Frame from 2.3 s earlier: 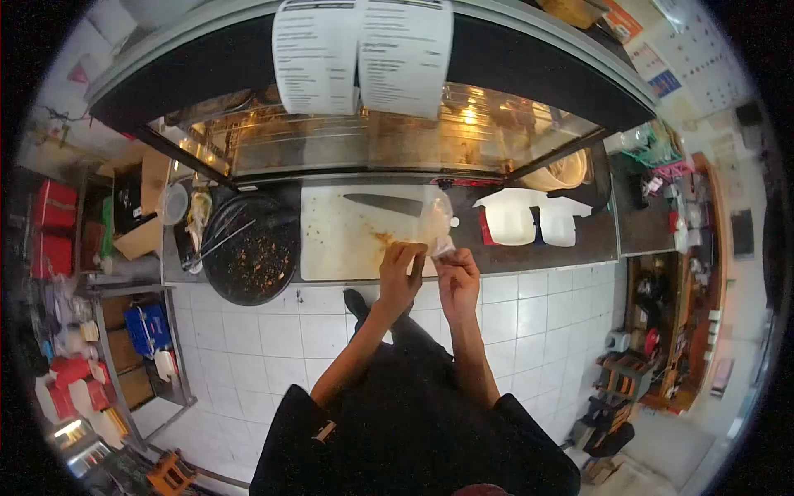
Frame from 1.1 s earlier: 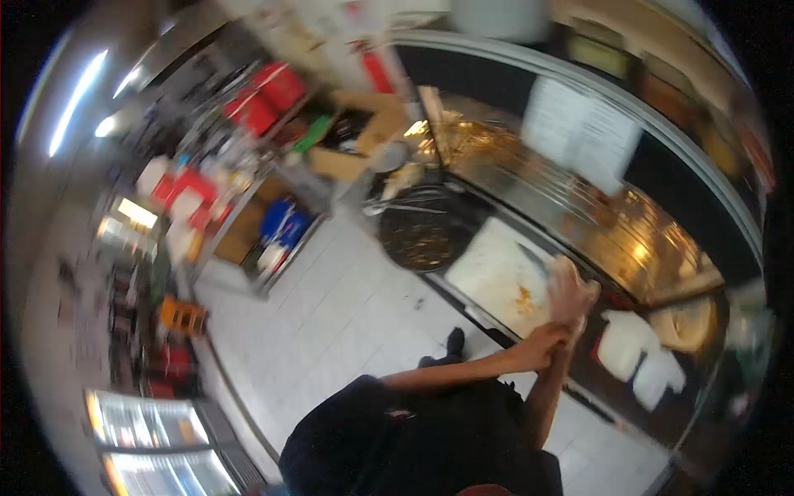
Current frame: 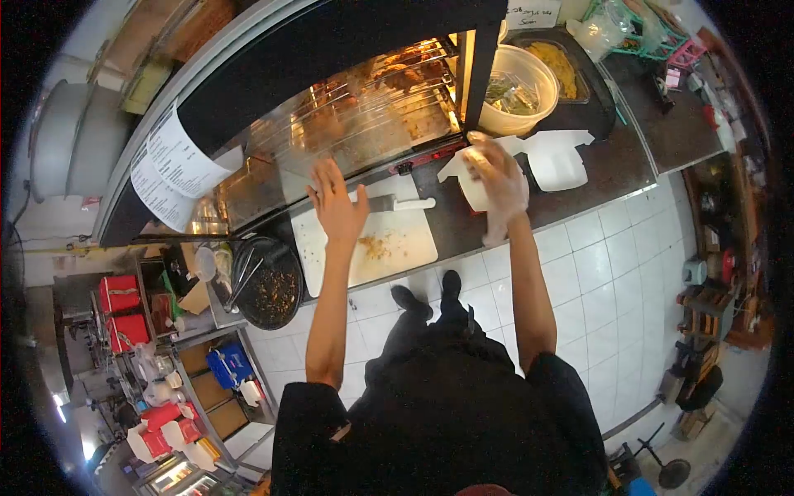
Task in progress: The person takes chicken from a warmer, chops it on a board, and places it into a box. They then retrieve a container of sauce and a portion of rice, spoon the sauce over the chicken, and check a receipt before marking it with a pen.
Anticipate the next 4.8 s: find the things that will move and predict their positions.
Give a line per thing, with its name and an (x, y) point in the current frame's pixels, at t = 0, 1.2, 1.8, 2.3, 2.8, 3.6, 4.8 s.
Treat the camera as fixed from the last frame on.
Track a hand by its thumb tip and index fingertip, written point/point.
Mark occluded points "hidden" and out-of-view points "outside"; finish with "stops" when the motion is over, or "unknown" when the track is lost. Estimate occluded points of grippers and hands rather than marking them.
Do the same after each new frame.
white-handled chef's knife: (387, 203) (387, 203) (387, 202) (375, 254) (381, 255) (367, 239) (358, 260)
golden fried chicken fillet: hidden (360, 109) (362, 259) (337, 263) (302, 253) stops
sliding glass warmer door: (354, 130) (316, 160) stops
left hand: (360, 186)/(339, 159) (359, 366)/(357, 362) (344, 361)/(344, 357) (328, 273)/(323, 266) (341, 227)/(341, 219) (332, 217)/(332, 209) (324, 235)/(326, 229)
right hand: (476, 156)/(474, 138) (399, 108)/(387, 90) (392, 218)/(386, 204) (378, 276)/(378, 266) (381, 274)/(381, 260) (361, 256)/(353, 243) (356, 272)/(356, 258)

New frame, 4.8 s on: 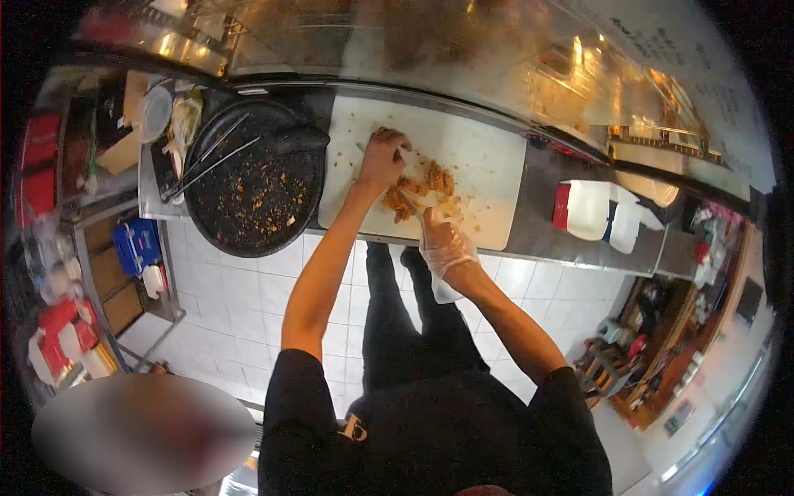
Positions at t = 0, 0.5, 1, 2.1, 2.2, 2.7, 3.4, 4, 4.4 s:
white-handled chef's knife: (404, 198) (396, 194) (386, 202) (441, 131) stops
golden fried chicken fillet: (419, 191) (419, 191) (419, 191) (433, 188) (427, 182) (631, 233) (622, 226) stops
left hand: (395, 153)/(406, 147) (388, 152)/(395, 143) (373, 146)/(379, 134) (312, 309)/(308, 299) (315, 303)/(311, 292) (416, 263)/(414, 254) (547, 254)/(546, 243) (351, 320)/(348, 309) (353, 309)/(352, 299)
right hand: (427, 233)/(432, 212) (420, 234)/(422, 206) (409, 225)/(415, 196) (398, 195)/(409, 183) (399, 189)/(406, 178) (630, 225)/(630, 230) (706, 163)/(726, 161) (698, 116)/(703, 102) (705, 105)/(720, 101)

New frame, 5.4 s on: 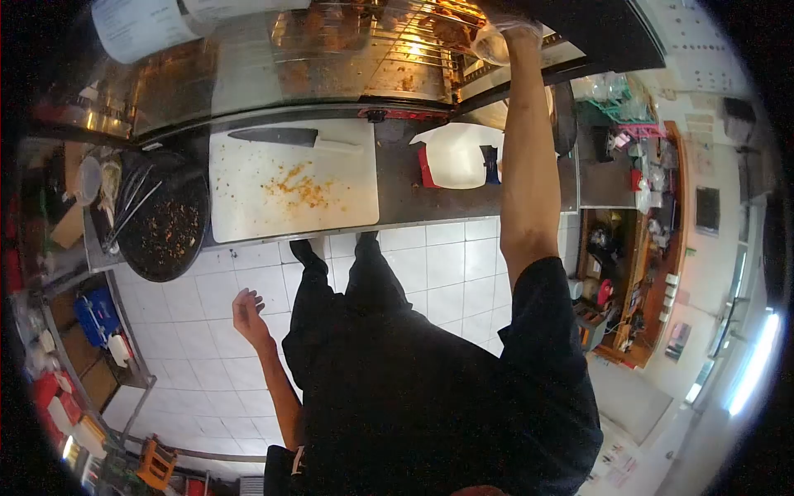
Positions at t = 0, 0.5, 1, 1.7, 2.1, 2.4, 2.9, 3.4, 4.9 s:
white-handled chef's knife: (295, 138) (295, 138) (295, 138) (295, 138) (295, 138) (295, 138) (304, 143) (314, 191) (285, 185)
large fried chicken piece: hidden (509, 27) (323, 178) (301, 189) stops
small fried chicken piece: hidden hidden (309, 170) (270, 209) stops
left hand: (249, 297)/(249, 290) (239, 292)/(239, 285) (238, 298)/(238, 292) (260, 267)/(257, 261) (259, 267)/(257, 261) (256, 262)/(255, 257) (253, 183)/(252, 176) (324, 149)/(329, 140) (294, 153)/(299, 146)
right hand: (505, 10)/(521, 3) (515, 32)/(531, 24) (320, 173)/(323, 170) (314, 200)/(308, 189) (277, 220)/(270, 199) (314, 204)/(316, 174) (332, 158)/(323, 146) (339, 217)/(346, 213) (310, 219)/(315, 207)

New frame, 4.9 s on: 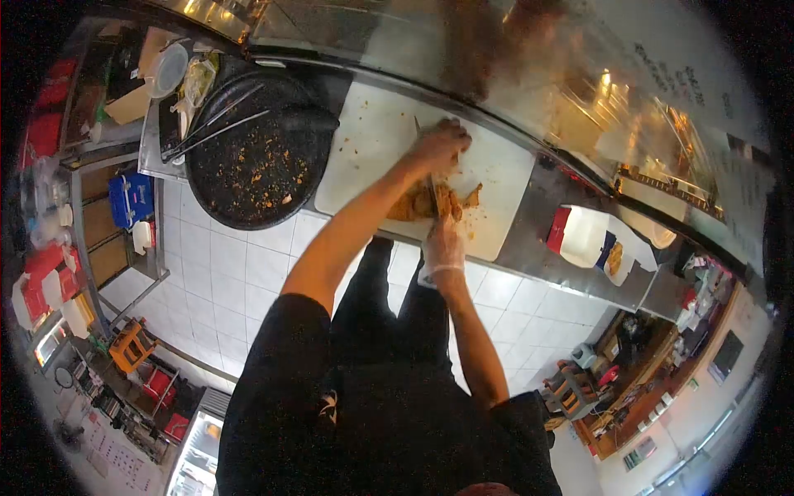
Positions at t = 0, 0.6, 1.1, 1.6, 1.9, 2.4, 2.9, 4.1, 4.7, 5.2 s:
white-handled chef's knife: (433, 192) (418, 194) (411, 175) (437, 147) (437, 147) (437, 147) (437, 147) (437, 147) hidden hidden
small fried chicken piece: (404, 208) (404, 208) (404, 208) (388, 198) (616, 214) hidden hidden hidden hidden hidden
sliding glass warmer door: (478, 52) (478, 52) (478, 52) (478, 52) (478, 52) (529, 74) (591, 124) hidden hidden hidden
orange and white takeaway box: hidden hidden hidden hidden hidden hidden hidden (44, 326) (31, 256) hidden
left hand: (451, 155)/(461, 151) (441, 150)/(445, 147) (418, 131)/(427, 125) (305, 273)/(307, 271) (306, 276)/(308, 275) (629, 180)/(662, 142) (658, 221)/(669, 180) (161, 346)/(154, 341) (67, 221)/(52, 225) (44, 265)/(43, 263)
right hand: (435, 232)/(444, 220) (425, 235)/(433, 223) (429, 207)/(438, 191) (377, 214)/(377, 204) (595, 214)/(614, 201) (715, 220)/(720, 212) (564, 282)/(568, 270) (186, 307)/(187, 297) (103, 212)/(108, 205) (66, 216)/(73, 204)

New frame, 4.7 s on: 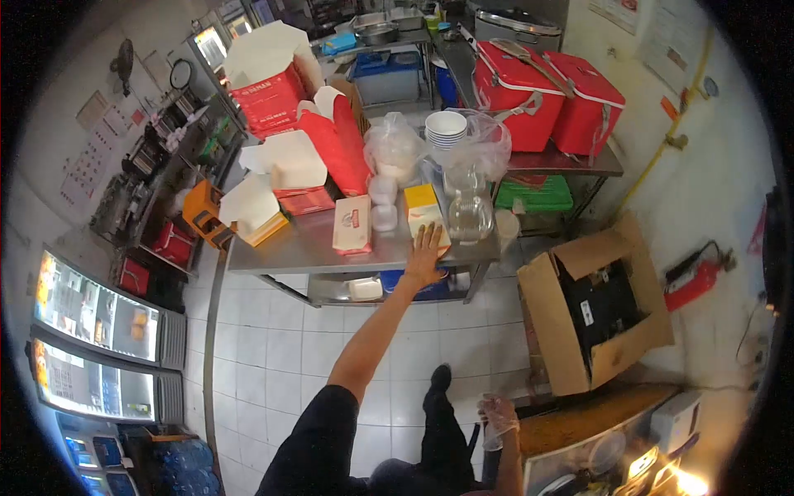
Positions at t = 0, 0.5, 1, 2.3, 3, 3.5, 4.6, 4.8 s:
orange and white takeaway box: (424, 216) (383, 154) (158, 359) (128, 183) (209, 102) (237, 148) (236, 146) (233, 143)
left hand: (443, 269)/(439, 225) (384, 236)/(386, 224) (261, 380)/(251, 363) (154, 207)/(156, 206) (199, 141)/(200, 142) (200, 157)/(196, 156) stops
right hand: (482, 404)/(485, 398) (483, 328)/(488, 319) (295, 362)/(303, 355) (175, 208)/(179, 208) (231, 119)/(233, 122) (236, 148)/(237, 153) (232, 146)/(232, 148) (231, 144)/(231, 145)

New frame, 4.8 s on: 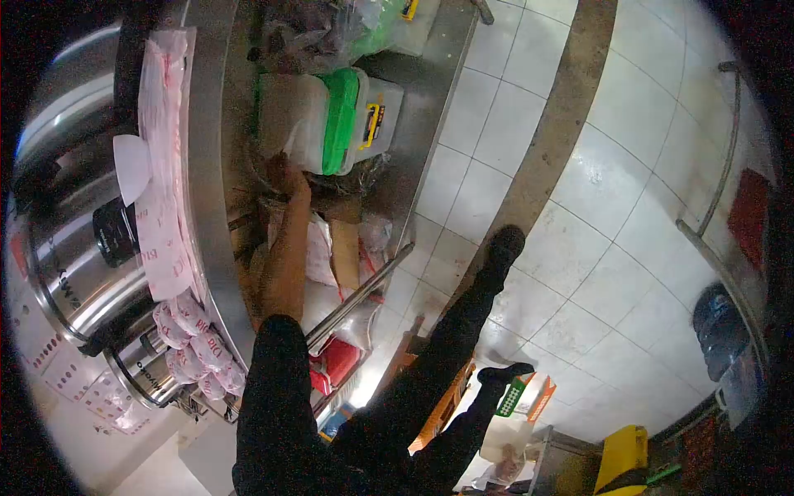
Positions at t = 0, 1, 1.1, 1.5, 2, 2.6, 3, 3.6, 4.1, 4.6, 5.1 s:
orange and white takeaway box: (519, 413) (502, 488) (492, 493) outside outside outside outside outside outside stops
white paper liner sheet: (295, 128) (417, 484) outside outside outside outside outside outside outside outside outside
left hand: (288, 156)/(284, 154) (502, 482)/(512, 486) outside outside outside outside outside outside outside outside outside
right hand: (511, 441)/(508, 438) outside outside outside outside outside outside outside outside outside outside

